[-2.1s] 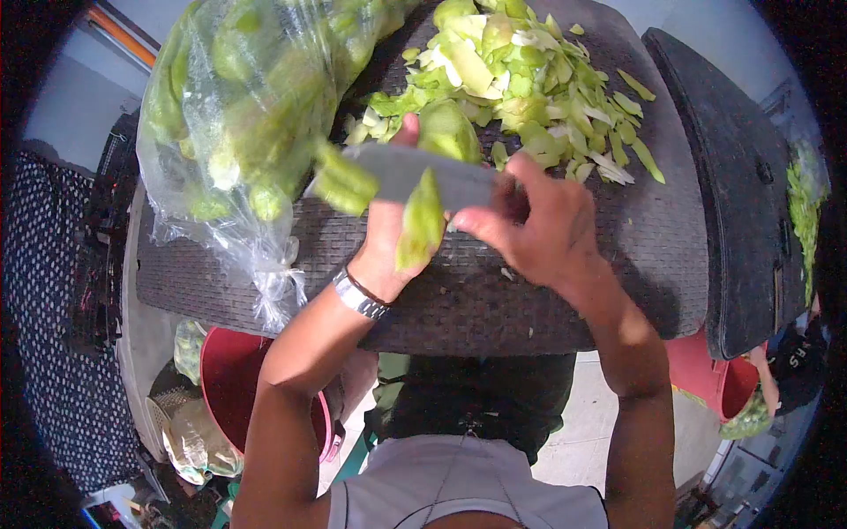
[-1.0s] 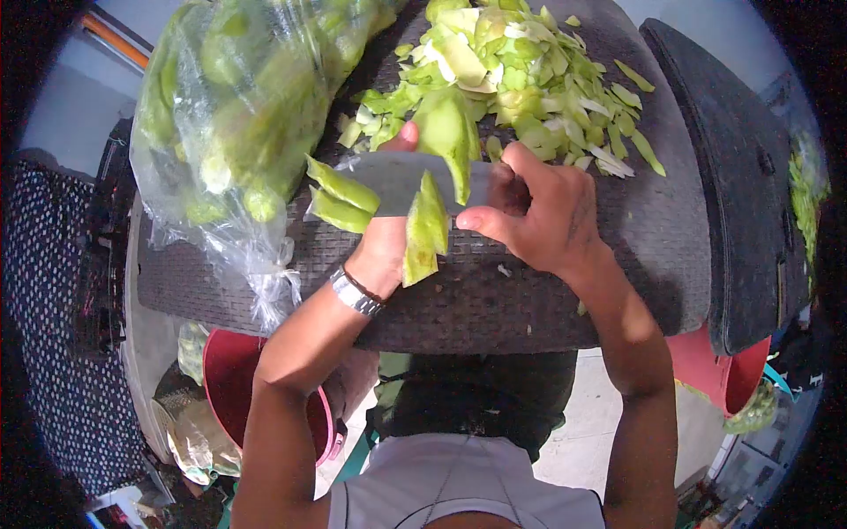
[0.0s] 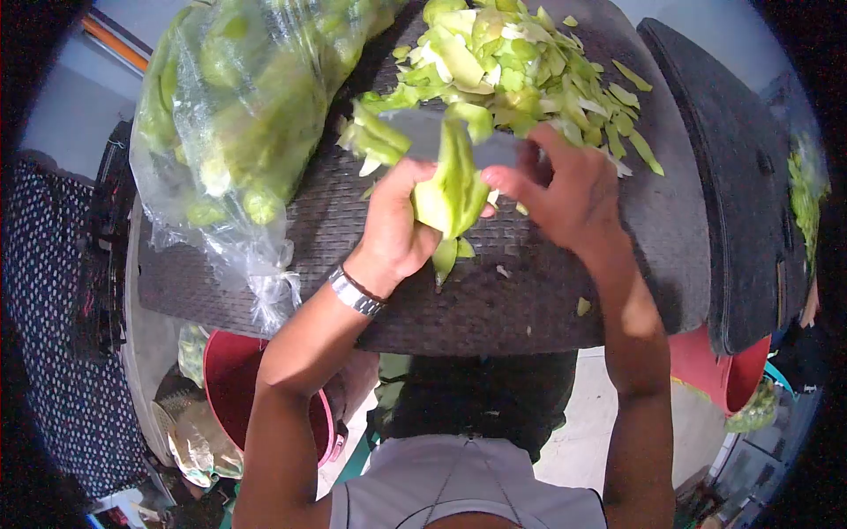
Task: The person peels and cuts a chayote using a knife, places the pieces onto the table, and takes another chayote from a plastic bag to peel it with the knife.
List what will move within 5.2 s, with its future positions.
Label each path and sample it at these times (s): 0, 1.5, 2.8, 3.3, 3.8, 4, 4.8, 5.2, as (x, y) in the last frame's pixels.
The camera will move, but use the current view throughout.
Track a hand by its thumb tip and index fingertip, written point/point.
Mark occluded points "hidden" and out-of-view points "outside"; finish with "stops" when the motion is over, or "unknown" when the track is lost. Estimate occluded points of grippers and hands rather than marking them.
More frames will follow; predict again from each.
pale green partly peeled chayote: (450, 185) (433, 142) (427, 169) (440, 138) (435, 159) (447, 143) (431, 158) (439, 145)
large knife with red handle: (483, 148) (436, 206) (471, 132) (449, 192) (525, 94) (460, 165) (494, 114) (444, 202)
left hand: (417, 158)/(464, 152) (387, 119)/(462, 131) (385, 131)/(438, 124) (399, 130)/(459, 125) (391, 123)/(449, 116) (390, 139)/(424, 126) (382, 118)/(435, 113) (399, 117)/(458, 140)
right hand: (478, 179)/(531, 169) (436, 246)/(491, 204) (475, 179)/(525, 167) (449, 228)/(498, 191) (524, 125)/(559, 140) (462, 200)/(513, 180) (501, 153)/(540, 153) (439, 236)/(496, 206)

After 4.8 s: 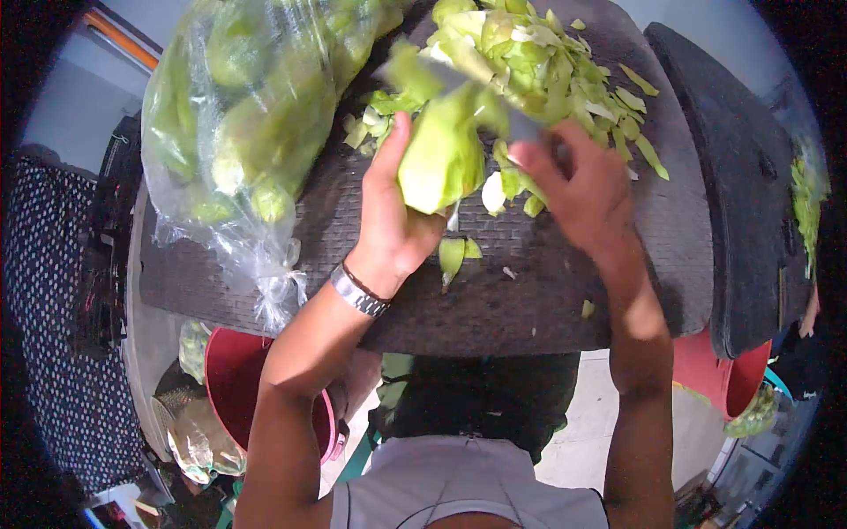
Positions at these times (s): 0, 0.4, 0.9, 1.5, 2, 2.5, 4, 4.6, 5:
pale green partly peeled chayote: (442, 159) (450, 146) (449, 149) (446, 141) (441, 166) (461, 141) (454, 151) (458, 146) (464, 168)
large knife with red handle: (506, 116) (454, 203) (452, 210) (466, 177) (499, 136) (465, 191) (457, 209) (471, 171) (523, 110)
left hand: (394, 117)/(446, 114) (410, 117)/(469, 141) (436, 195)/(431, 126) (403, 130)/(456, 129) (407, 123)/(455, 131) (429, 129)/(471, 122) (421, 130)/(475, 136) (396, 144)/(439, 136) (428, 125)/(481, 136)
right hand: (512, 155)/(549, 156) (449, 237)/(506, 208) (442, 251)/(499, 204) (470, 214)/(519, 187) (502, 173)/(548, 161) (465, 225)/(518, 200) (450, 247)/(508, 205) (476, 208)/(524, 181) (516, 151)/(557, 142)

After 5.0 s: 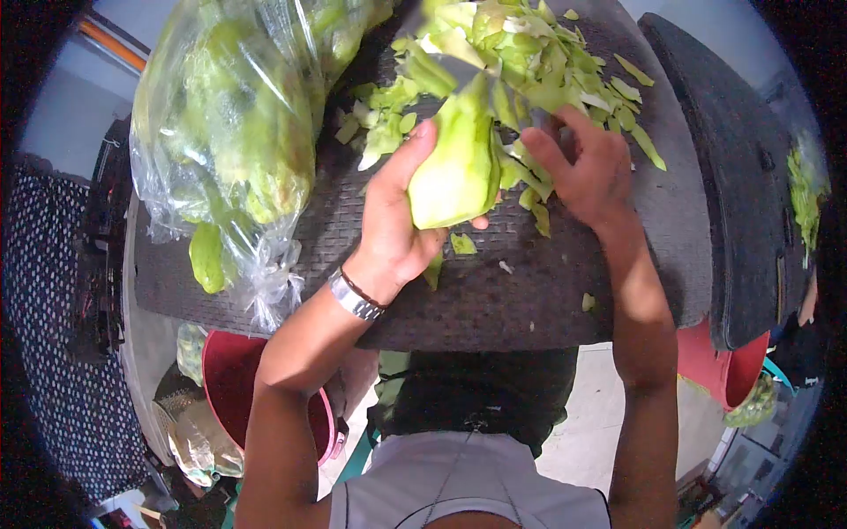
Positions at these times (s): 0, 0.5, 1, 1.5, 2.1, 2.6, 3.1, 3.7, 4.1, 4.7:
pale green partly peeled chayote: (457, 161) (458, 164) (444, 155) (441, 159) (443, 144) (438, 162) (447, 142) (454, 143) (456, 145) (437, 158)
large knife with red handle: (516, 101) (524, 99) (551, 83) (552, 95) (448, 195) (467, 160) (454, 178) (464, 174) (456, 204) (542, 75)
left hand: (417, 119)/(473, 128) (419, 122)/(478, 131) (404, 111)/(457, 115) (397, 113)/(449, 114) (396, 117)/(465, 138) (380, 116)/(440, 120) (400, 120)/(456, 129) (411, 122)/(465, 131) (408, 113)/(480, 133) (404, 110)/(454, 125)
right hand: (509, 143)/(552, 134) (521, 135)/(560, 133) (547, 118)/(556, 138) (574, 99)/(543, 162) (445, 242)/(503, 200) (470, 204)/(522, 176) (460, 214)/(506, 184) (466, 207)/(514, 177) (458, 238)/(503, 190) (550, 108)/(578, 128)

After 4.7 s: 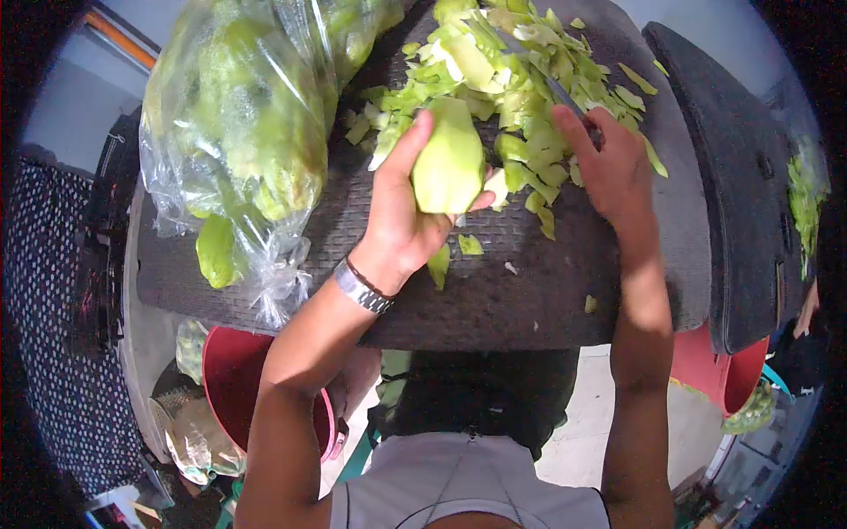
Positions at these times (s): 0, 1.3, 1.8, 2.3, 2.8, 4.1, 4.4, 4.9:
pale green partly peeled chayote: (449, 159) (445, 163) (454, 146) (458, 136) (457, 164) (446, 151) stops
large knife with red handle: (549, 82) (480, 147) (466, 162) (467, 183) (548, 94) (453, 209) (453, 204) (447, 217)
left hand: (418, 112)/(465, 128) (395, 135)/(455, 129) (408, 139)/(440, 130) (412, 143)/(448, 134) (409, 129)/(482, 127) (404, 122)/(460, 137) (408, 123)/(455, 132) (426, 146)/(451, 124)
right hand: (557, 113)/(583, 134) (479, 180)/(524, 175) (461, 203)/(513, 190) (464, 218)/(516, 192) (537, 129)/(569, 134) (443, 254)/(502, 201) (450, 241)/(500, 196) (446, 256)/(487, 197)

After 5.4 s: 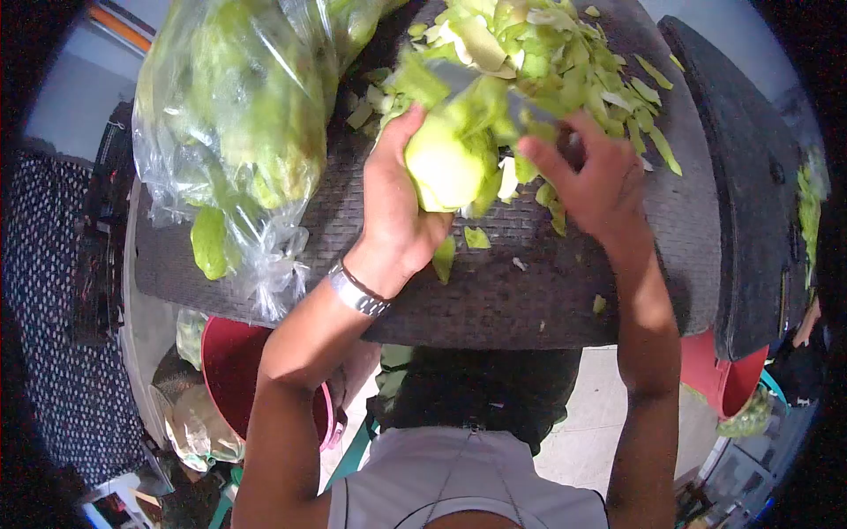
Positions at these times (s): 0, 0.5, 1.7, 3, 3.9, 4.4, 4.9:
pale green partly peeled chayote: (450, 159) (460, 129) (451, 139) (461, 151) (456, 150) (473, 139) (449, 145)
large knife with red handle: (516, 111) (464, 189) (458, 205) (548, 90) (557, 84) (490, 159) (633, 111)
left hand: (408, 105)/(460, 105) (420, 101)/(487, 119) (418, 106)/(482, 124) (423, 109)/(491, 116) (421, 106)/(486, 116) (421, 124)/(480, 125) (400, 92)/(470, 102)
right hand: (513, 151)/(560, 151) (461, 230)/(513, 193) (451, 247)/(505, 192) (539, 128)/(579, 142) (558, 117)/(595, 129) (485, 197)/(537, 171) (660, 78)/(598, 134)

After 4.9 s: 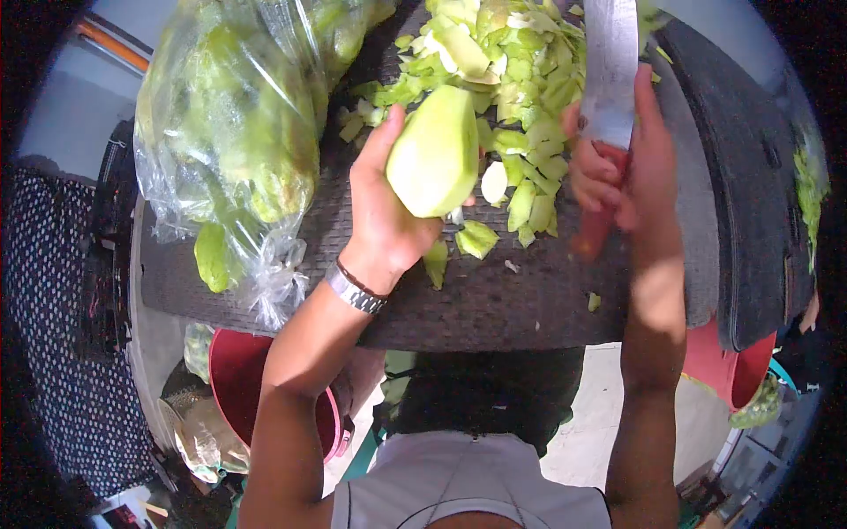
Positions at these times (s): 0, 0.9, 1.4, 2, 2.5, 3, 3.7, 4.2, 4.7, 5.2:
pale green partly peeled chayote: (434, 153) (487, 201) (437, 147) (425, 137) (414, 142) (437, 132) (449, 142) (444, 141) (425, 150) (448, 150)
large knife with red handle: (610, 106) (502, 120) (531, 102) (542, 96) (497, 89) (522, 113) (529, 107) (521, 111) (496, 127) (496, 125)
left hand: (383, 106)/(453, 111) (501, 245)/(505, 118) (464, 167)/(416, 61) (444, 135)/(413, 78) (378, 106)/(422, 101) (391, 101)/(425, 95) (435, 146)/(447, 124) (445, 156)/(450, 125) (437, 165)/(435, 139) (465, 147)/(460, 138)
right hand: (636, 70)/(577, 132) (528, 170)/(555, 101) (559, 152)/(590, 97) (569, 145)/(602, 96) (513, 136)/(520, 154) (530, 123)/(496, 161) (530, 141)/(524, 129) (521, 151)/(519, 142) (501, 173)/(515, 172) (496, 165)/(517, 177)

